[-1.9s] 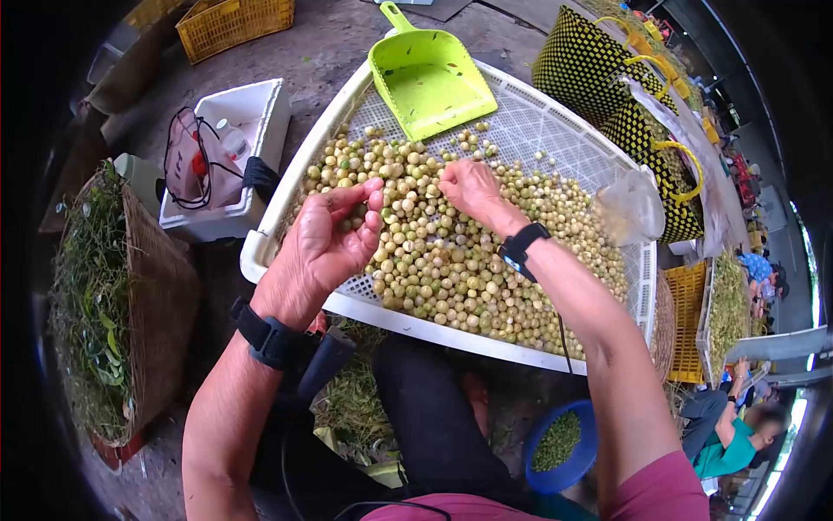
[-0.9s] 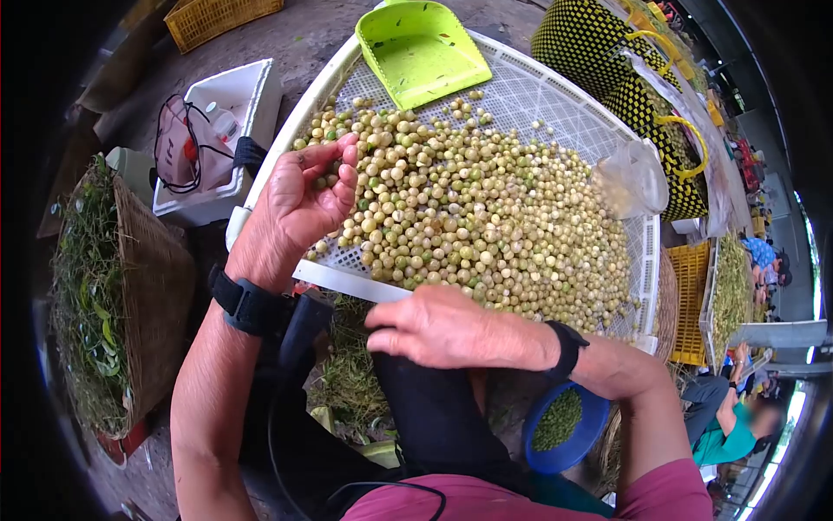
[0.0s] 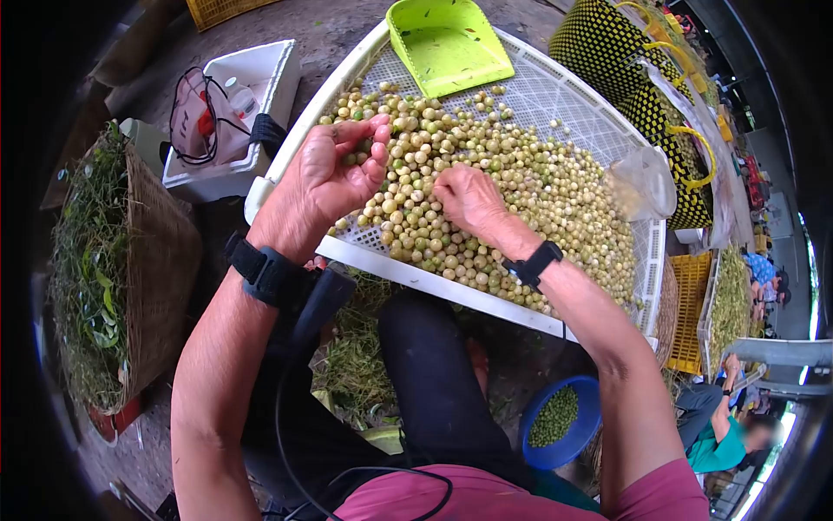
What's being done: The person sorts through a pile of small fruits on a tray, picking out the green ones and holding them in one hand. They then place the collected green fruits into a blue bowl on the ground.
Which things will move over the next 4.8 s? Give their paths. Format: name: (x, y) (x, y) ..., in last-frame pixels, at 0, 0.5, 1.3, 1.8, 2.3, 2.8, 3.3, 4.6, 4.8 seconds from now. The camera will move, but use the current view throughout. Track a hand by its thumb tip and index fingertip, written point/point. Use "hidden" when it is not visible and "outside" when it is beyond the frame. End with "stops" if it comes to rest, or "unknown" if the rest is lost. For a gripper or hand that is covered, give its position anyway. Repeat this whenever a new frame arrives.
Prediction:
handful of small green fruits: (357, 154) (346, 152) (324, 149) (327, 151) (346, 150) stops
left hand: (366, 123)/(386, 117) (355, 121)/(374, 118) (331, 121)/(351, 114) (336, 121)/(354, 115) (359, 123)/(375, 119) (365, 122)/(380, 117) (358, 123)/(376, 119) stops
right hand: (443, 189)/(447, 191) (467, 180)/(462, 183) (399, 221)/(399, 221) (424, 178)/(421, 181) (453, 147)/(456, 153) (657, 178)/(660, 174) (446, 254)/(435, 257) (448, 210)/(450, 210) (539, 181)/(537, 178)

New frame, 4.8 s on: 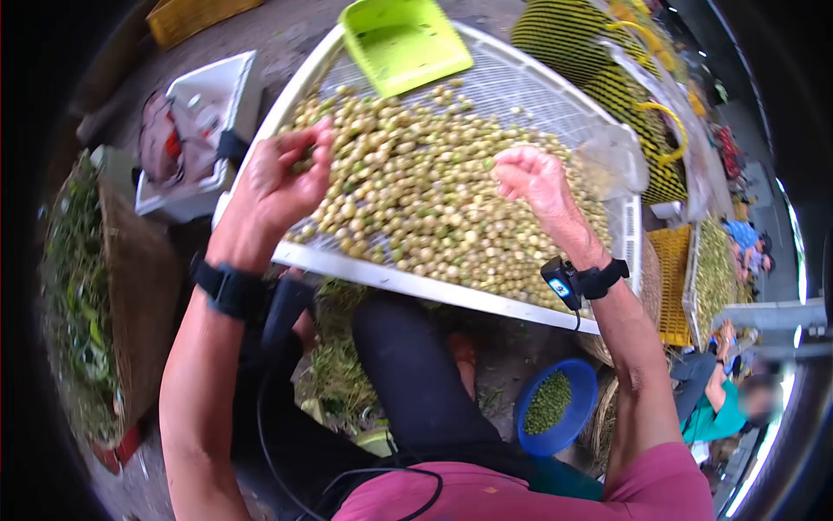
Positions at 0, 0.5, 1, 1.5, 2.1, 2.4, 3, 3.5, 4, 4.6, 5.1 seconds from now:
handful of small green fruits: (302, 162) (320, 162) (324, 162) (324, 165) (320, 163) (315, 163) (315, 165) (312, 165) (321, 166) (314, 162) (293, 161)
left hand: (311, 130)/(328, 122) (333, 130)/(346, 125) (333, 131)/(350, 124) (335, 133)/(352, 128) (330, 129)/(347, 125) (324, 129)/(342, 124) (323, 133)/(340, 128) (319, 133)/(337, 126) (330, 135)/(347, 128) (321, 132)/(340, 126) (300, 128)/(317, 121)
right hand: (499, 168)/(497, 165) (632, 157)/(630, 153) (633, 155)/(639, 153) (431, 229)/(422, 226) (382, 363)/(365, 356) (463, 240)/(460, 236) (462, 231)/(468, 231) (463, 227)/(466, 228) (462, 233)/(466, 235) (472, 218)/(475, 222) (371, 204)/(353, 184)

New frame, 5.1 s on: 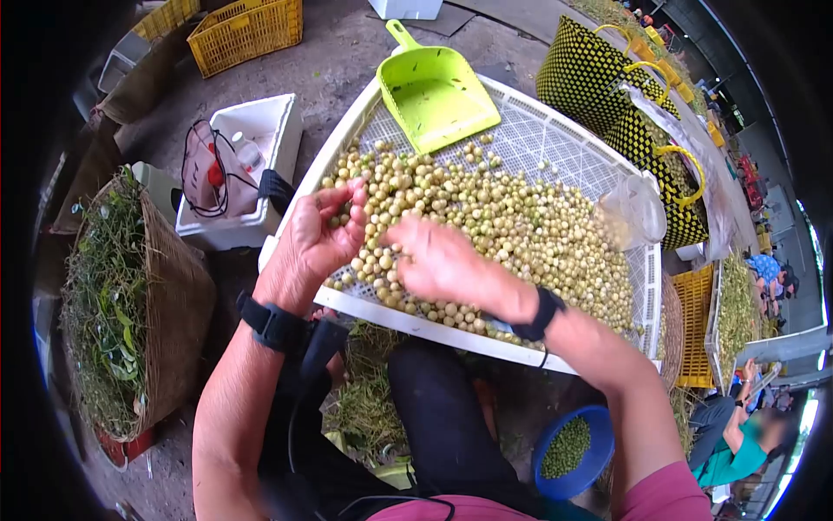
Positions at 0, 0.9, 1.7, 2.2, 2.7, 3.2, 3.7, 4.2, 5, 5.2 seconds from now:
handful of small green fruits: (338, 218) (333, 218) (339, 221) (325, 221) (312, 213) (304, 210) (308, 214) (317, 214) (326, 216) (327, 216)
left hand: (344, 188)/(360, 182) (338, 190)/(354, 184) (346, 193)/(360, 188) (329, 192)/(345, 186) (315, 187)/(332, 182) (307, 185)/(325, 178) (312, 188)/(328, 181) (323, 185)/(339, 180) (331, 189)/(345, 182) (333, 189)/(348, 182)
right hand: (407, 260)/(391, 242) (455, 189)/(446, 183) (423, 151)/(426, 158) (430, 158)/(434, 160) (394, 176)/(396, 179) (381, 221)/(380, 223) (387, 427)/(381, 419) (464, 251)/(461, 245) (469, 252)/(475, 255) (472, 250)/(478, 254)

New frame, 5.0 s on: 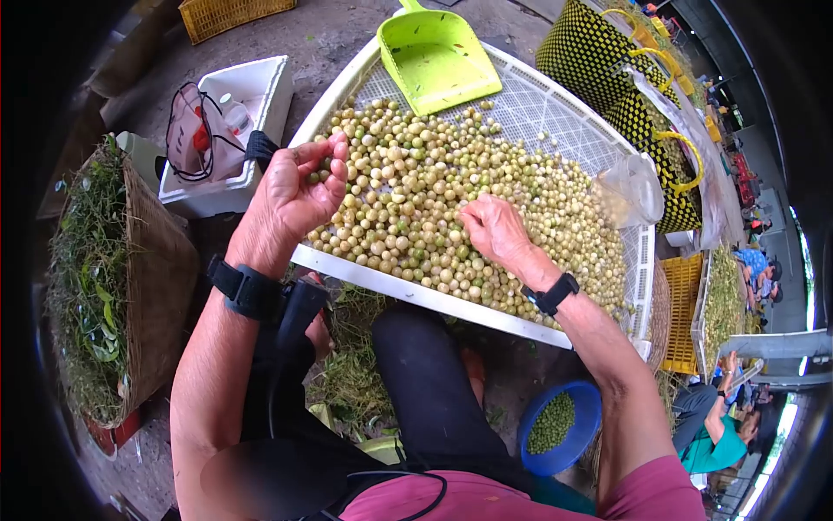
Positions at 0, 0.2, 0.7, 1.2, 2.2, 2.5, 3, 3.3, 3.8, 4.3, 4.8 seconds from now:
handful of small green fruits: (319, 172) (321, 171) (321, 174) (318, 174) (312, 183) (317, 179) (311, 175) (286, 171) (290, 175) (298, 177) (299, 177)
left hand: (326, 143)/(342, 136) (328, 143)/(346, 136) (328, 144)/(346, 139) (327, 142)/(344, 136) (316, 147)/(338, 139) (324, 144)/(345, 137) (316, 143)/(336, 135) (290, 141)/(310, 132) (295, 144)/(314, 141) (304, 148)/(323, 142) (306, 149)/(324, 143)
right hand: (467, 216)/(473, 220) (471, 215)/(477, 219) (378, 370)/(371, 364) (489, 195)/(488, 197) (457, 175)/(451, 173) (438, 170)/(441, 165) (445, 164)/(448, 163) (385, 273)/(376, 267) (379, 182)/(381, 182) (407, 152)/(405, 147) (397, 159)/(404, 163)

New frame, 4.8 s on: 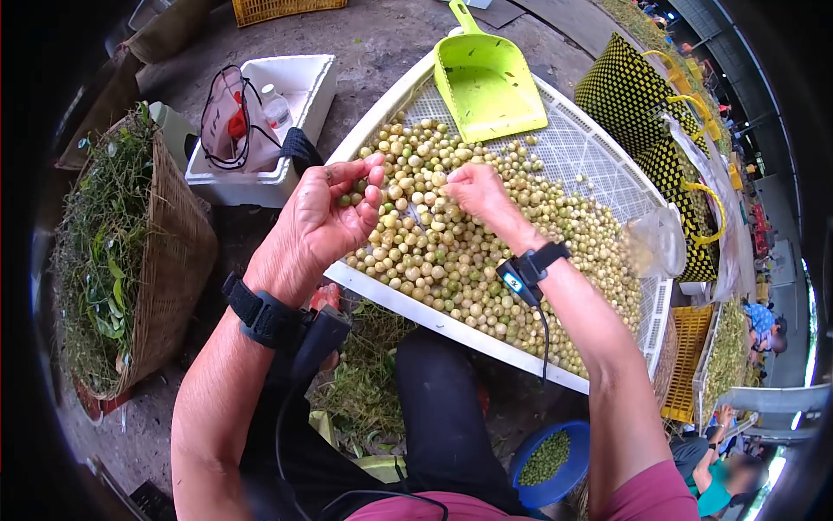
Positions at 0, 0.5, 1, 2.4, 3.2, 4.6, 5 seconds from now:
handful of small green fruits: (350, 194) (351, 196) (356, 200) (426, 216) (430, 217) (428, 225) (435, 235)
left hand: (362, 166)/(381, 163) (363, 167)/(381, 165) (372, 172)/(390, 166) (437, 192)/(451, 193) (440, 195)/(452, 195) (438, 198)/(453, 200) (448, 206)/(461, 208)
right hand: (444, 187)/(450, 191) (436, 204)/(445, 203) (420, 204)/(429, 205) (504, 179)/(499, 176) (500, 160)/(499, 163) (517, 165)/(510, 158) (538, 207)/(524, 191)

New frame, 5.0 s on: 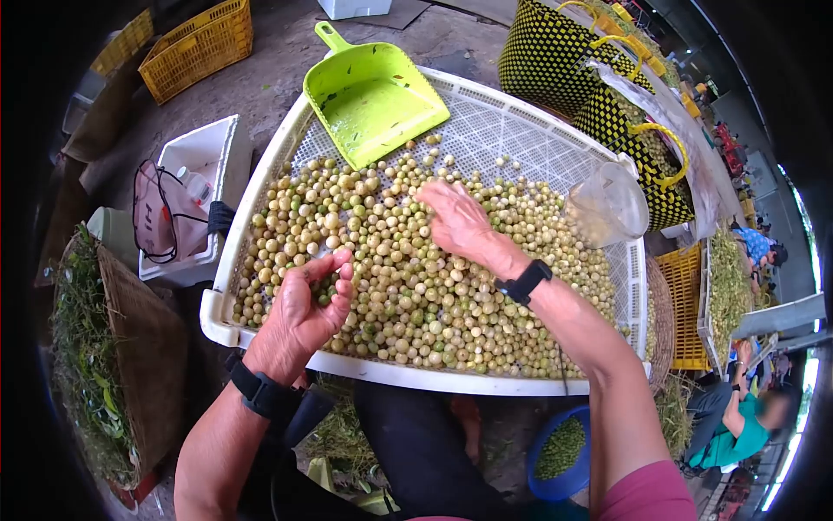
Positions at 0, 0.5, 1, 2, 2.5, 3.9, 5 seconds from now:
handful of small green fruits: (324, 289) (322, 285) (344, 291) (338, 291) (336, 290) (331, 287) (343, 284)
left hand: (328, 255)/(344, 251) (328, 251)/(343, 247) (351, 263)/(370, 261) (344, 261)/(363, 259) (343, 259)/(362, 258) (340, 256)/(356, 254) (348, 255)/(369, 253)
right hand: (444, 215)/(423, 203) (452, 184)/(452, 182) (422, 210)/(429, 218) (434, 178)/(435, 179) (464, 173)/(473, 178) (461, 194)/(450, 187) (405, 213)/(402, 219)

